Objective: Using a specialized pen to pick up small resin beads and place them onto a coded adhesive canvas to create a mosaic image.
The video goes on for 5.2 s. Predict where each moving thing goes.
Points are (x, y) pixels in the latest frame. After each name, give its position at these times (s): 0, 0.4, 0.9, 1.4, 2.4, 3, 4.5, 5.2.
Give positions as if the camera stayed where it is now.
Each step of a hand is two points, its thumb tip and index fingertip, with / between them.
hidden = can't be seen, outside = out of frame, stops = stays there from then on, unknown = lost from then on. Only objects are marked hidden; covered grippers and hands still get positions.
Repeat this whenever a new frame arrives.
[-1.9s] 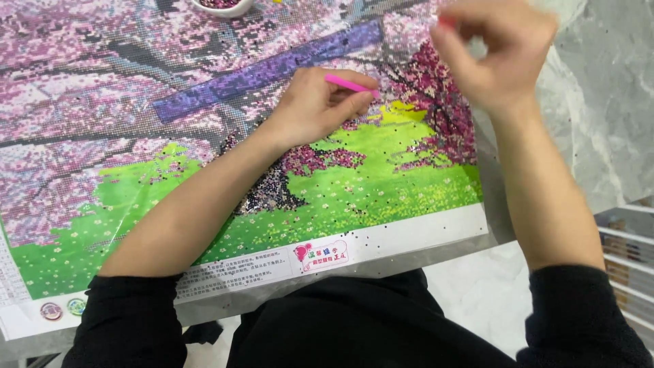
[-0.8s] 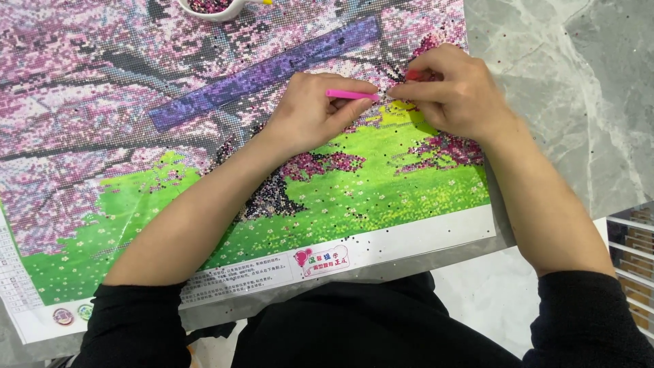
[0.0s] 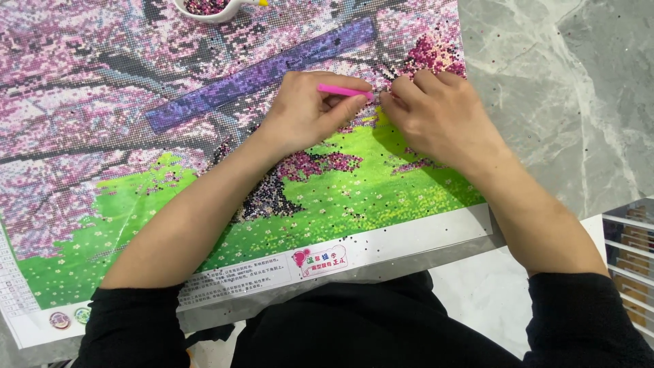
right hand: (407, 97)/(402, 108) (408, 102)/(399, 106) (397, 104)/(388, 101) (392, 107)/(384, 99) (401, 106)/(386, 103) (403, 102)/(386, 101) stops

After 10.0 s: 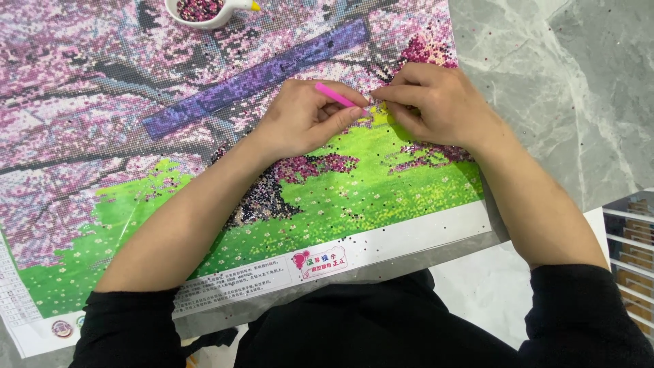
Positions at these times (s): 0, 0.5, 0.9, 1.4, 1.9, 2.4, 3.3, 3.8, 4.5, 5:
pink applicator pen: (341, 99) (342, 99) (334, 88) (324, 76) (329, 83) (250, 29) (295, 54) stops
small red wax square: hidden hidden (376, 109) (369, 116) (369, 106) (320, 73) (331, 82) (327, 85) stops
left hand: (362, 112)/(366, 106) (355, 113)/(365, 110) (346, 103)/(362, 98) (338, 88)/(355, 87) (342, 92)/(353, 96) (264, 25)/(283, 38) (310, 66)/(314, 74) stops
right hand: (391, 99)/(376, 95) (392, 99)/(379, 98) (373, 118)/(365, 100) (367, 133)/(363, 111) (371, 120)/(365, 103) (318, 92)/(312, 63) (335, 92)/(321, 64) (328, 96)/(316, 64) (326, 99)/(314, 66) (326, 101)/(315, 70)

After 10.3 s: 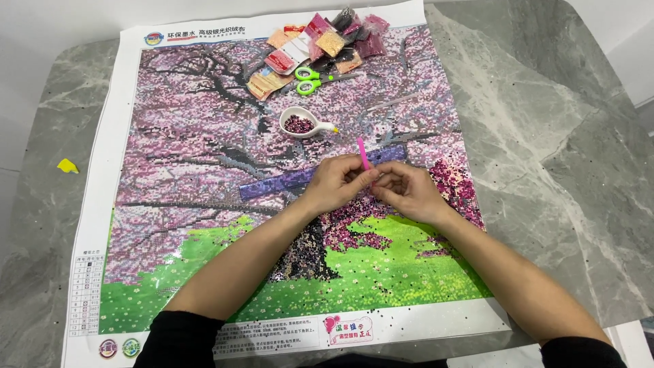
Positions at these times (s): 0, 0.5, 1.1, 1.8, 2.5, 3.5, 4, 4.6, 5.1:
left hand: (373, 171)/(371, 178) (373, 172)/(371, 179) (374, 174)/(371, 179) (376, 176)/(372, 179) (378, 179)/(371, 182) stops

